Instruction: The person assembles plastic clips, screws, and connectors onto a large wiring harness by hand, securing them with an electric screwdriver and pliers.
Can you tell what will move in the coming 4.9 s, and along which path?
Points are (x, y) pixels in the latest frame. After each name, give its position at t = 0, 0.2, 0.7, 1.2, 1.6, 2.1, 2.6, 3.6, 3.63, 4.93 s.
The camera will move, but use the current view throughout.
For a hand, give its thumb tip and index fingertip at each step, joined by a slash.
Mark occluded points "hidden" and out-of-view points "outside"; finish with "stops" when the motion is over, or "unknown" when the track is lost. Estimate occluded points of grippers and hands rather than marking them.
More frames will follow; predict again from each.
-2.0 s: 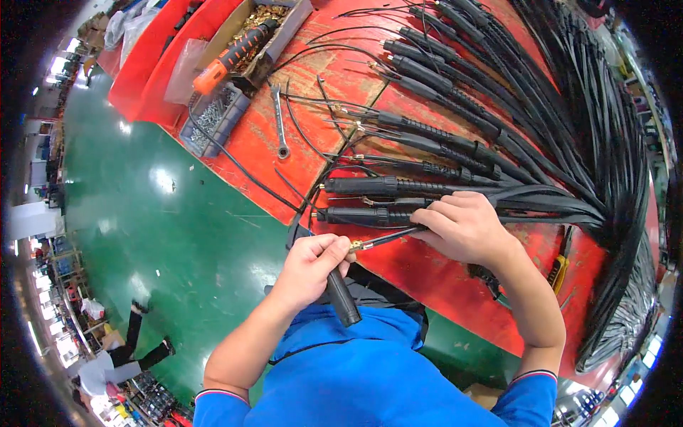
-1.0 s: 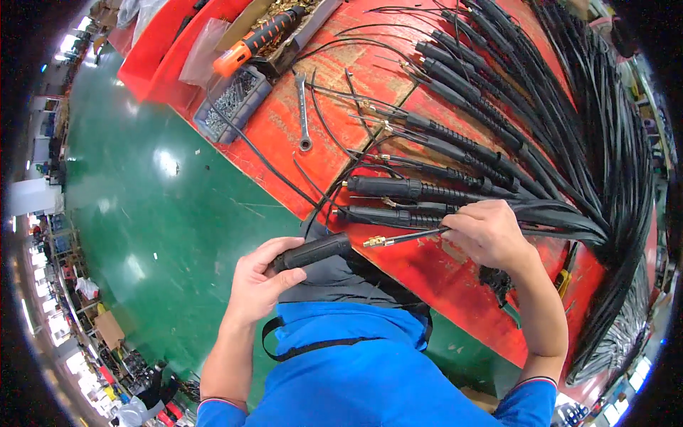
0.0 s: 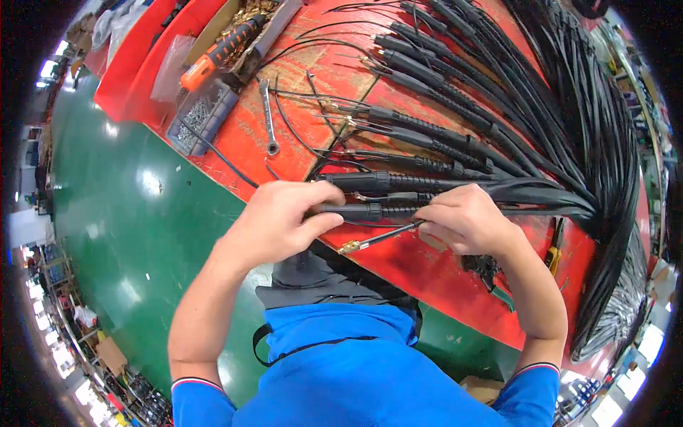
black plastic handle sleeve: (320, 211) hidden hidden hidden (270, 220) (284, 242) (295, 245) (353, 233) (357, 232) (380, 232)
black cable with brass connector: (392, 233) (392, 232) (405, 213) (398, 217) (392, 220) (390, 217) (392, 218) (414, 215) (415, 216) (427, 218)
left hand: (341, 221)/(331, 218) (350, 219)/(343, 208) (386, 197)/(397, 181) (472, 197)/(468, 184) (246, 193)/(251, 197) (278, 267)/(264, 240) (286, 269)/(274, 244) (341, 256)/(336, 223) (344, 255)/(339, 223) (366, 254)/(363, 224)
right hand: (431, 230)/(429, 218) (431, 230)/(426, 217) (425, 222)/(411, 202) (433, 212)/(426, 199) (430, 219)/(426, 210) (431, 216)/(426, 205) (432, 216)/(428, 206) (429, 222)/(426, 209) (428, 223)/(425, 209) (431, 225)/(430, 213)

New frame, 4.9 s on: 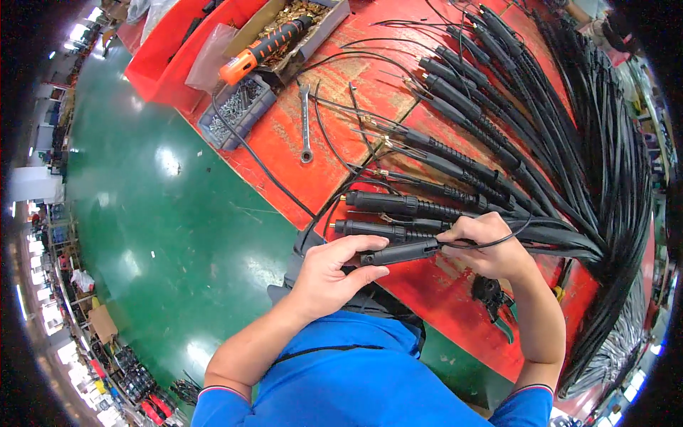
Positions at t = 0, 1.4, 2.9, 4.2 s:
black plastic handle sleeve: (400, 253) (404, 253) (406, 253) (412, 283)
black cable with brass connector: (446, 244) (448, 244) (449, 244) (460, 265)
left hand: (384, 272)/(385, 243) (387, 274)/(390, 247) (398, 274)/(403, 243) (459, 253)/(454, 278)
right hand: (448, 252)/(449, 241) (450, 253)/(450, 241) (452, 260)/(455, 243) (472, 271)/(466, 255)

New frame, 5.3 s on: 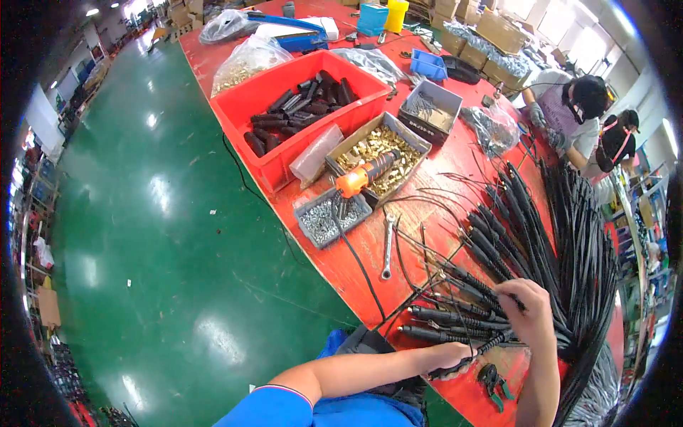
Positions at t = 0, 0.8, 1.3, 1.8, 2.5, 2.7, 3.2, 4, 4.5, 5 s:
black plastic handle sleeve: (452, 368) (452, 376) hidden hidden (430, 369) (437, 366) (445, 368) (445, 371) (440, 371) (448, 377)
left hand: (480, 352)/(471, 365) (481, 356)/(474, 367) (472, 359)/(465, 372) (467, 349)/(464, 360) (466, 350)/(464, 358) (472, 350)/(464, 362) (472, 349)/(466, 361) (470, 351)/(465, 363) (469, 348)/(464, 360) (475, 357)/(466, 370)
right hand: (506, 300)/(505, 290) (378, 182)/(373, 172) (330, 222)/(332, 225) (329, 221)/(330, 222) (398, 243)/(397, 238) (482, 334)/(484, 330) (442, 391)/(440, 387) (427, 388)/(436, 384) (443, 387)/(456, 386) (426, 213)/(431, 192)

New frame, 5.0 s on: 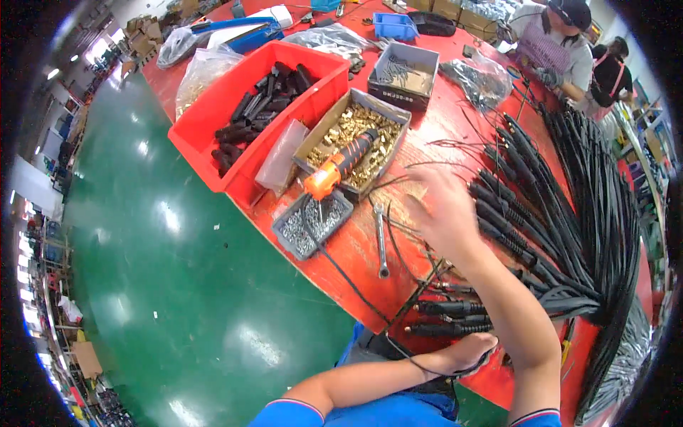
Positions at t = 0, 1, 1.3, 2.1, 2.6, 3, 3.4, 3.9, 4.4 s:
orange electric screwdriver: (340, 164) (518, 336) (577, 407) (532, 423) (531, 417) (531, 418) (530, 419) (530, 415) (530, 424)
right hand: (418, 198)/(418, 173) (516, 318)/(537, 295) (562, 405)/(596, 383) outside/(544, 410) outside/(541, 405) outside/(537, 409) outside/(516, 421) (501, 426)/(520, 411) outside/(526, 404)

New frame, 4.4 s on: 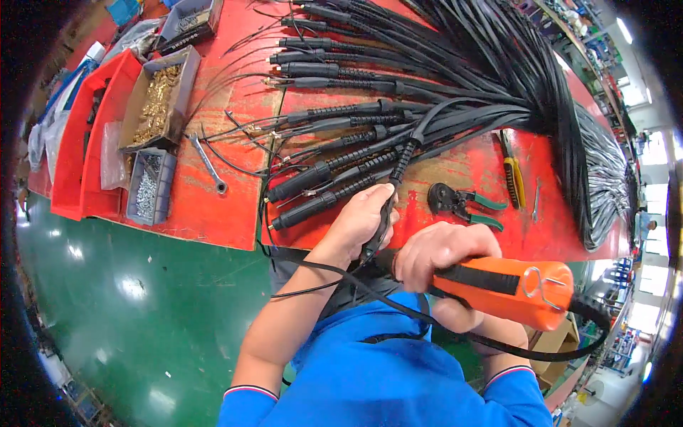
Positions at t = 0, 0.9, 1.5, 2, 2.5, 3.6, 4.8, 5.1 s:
black plastic handle sleeve: (378, 230) (365, 251) (358, 253) (351, 231) (364, 239) (367, 243) (373, 247) (370, 242)
black cable with brass connector: (403, 162) (384, 198) (374, 218) (393, 166) (401, 169) (401, 168) (398, 176) (396, 175)
orange electric screwdriver: (478, 282) (131, 112) (142, 130) (145, 114) stops
left hand: (390, 181)/(395, 200) (372, 217)/(378, 240) (364, 231)/(376, 247) (337, 224)/(365, 235) (345, 237)/(376, 248) (359, 242)/(378, 260) (429, 135)/(419, 148) (430, 133)/(421, 148)
right hand: (428, 309)/(451, 250) (157, 115)/(136, 91) (165, 125)/(143, 124) (445, 156)/(437, 158) (393, 205)/(374, 208) (405, 175)/(387, 178) (396, 196)/(379, 199) (388, 204)/(374, 204)

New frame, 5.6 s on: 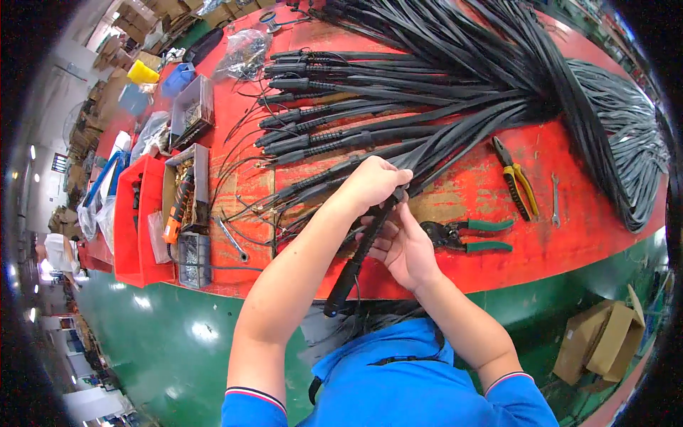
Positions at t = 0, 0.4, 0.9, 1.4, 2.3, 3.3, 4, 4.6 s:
black plastic handle sleeve: (343, 287) (343, 286) (339, 287) (342, 287) (350, 281) (356, 279) stops
black cable with brass connector: (377, 222) (375, 230) (373, 233) (370, 237) (377, 235) (379, 233) stops
left hand: (412, 172)/(410, 187) (351, 282)/(355, 263) (337, 276)/(356, 279) (339, 277)/(356, 281) (349, 281)/(360, 285) (358, 283)/(367, 287) (356, 280)/(366, 291) (355, 281)/(365, 293)
right hand: (408, 206)/(381, 206) (394, 206)/(386, 200) (426, 164)/(406, 178) (393, 214)/(378, 212) (370, 248)/(358, 250) (376, 246)/(357, 249) (373, 249)/(357, 253) (380, 243)/(358, 251)

